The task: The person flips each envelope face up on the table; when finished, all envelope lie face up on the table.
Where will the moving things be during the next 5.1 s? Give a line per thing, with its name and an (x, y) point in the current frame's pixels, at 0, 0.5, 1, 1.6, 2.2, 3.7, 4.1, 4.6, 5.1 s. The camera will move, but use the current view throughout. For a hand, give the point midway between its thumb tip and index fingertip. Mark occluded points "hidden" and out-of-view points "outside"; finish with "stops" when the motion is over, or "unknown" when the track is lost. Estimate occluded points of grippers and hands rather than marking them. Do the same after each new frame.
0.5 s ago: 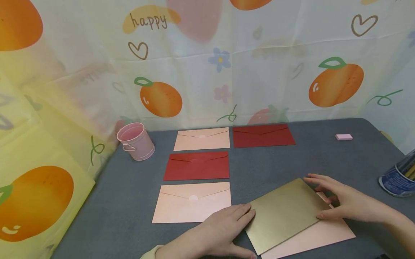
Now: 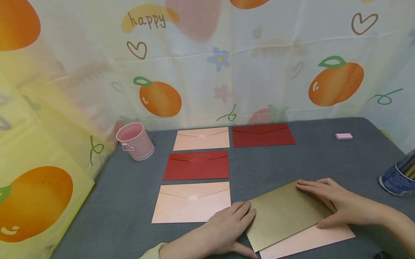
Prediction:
gold envelope: (288, 214) (291, 206) (284, 189) (283, 181) (279, 175) (269, 158) stops
left hand: (253, 232) (254, 224) (245, 195) (240, 193) (237, 190) (229, 160) (230, 161) (234, 173) (237, 176)
right hand: (300, 203) (303, 195) (303, 184) (305, 179) (303, 177) (297, 159) stops

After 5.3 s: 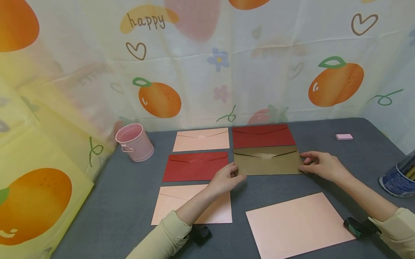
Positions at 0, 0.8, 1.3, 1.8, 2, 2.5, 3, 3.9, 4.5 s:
large pale pink envelope: (298, 225) (298, 225) (298, 225) (298, 225) (298, 226) (294, 219) (289, 203) (281, 191) (279, 195)
left hand: (238, 178) (245, 182) (264, 224) (264, 239) (263, 238) (262, 236) (252, 213) (234, 171) (233, 174)
right hand: (295, 162) (295, 168) (294, 202) (299, 221) (300, 220) (304, 216) (312, 202) (297, 180) (291, 179)

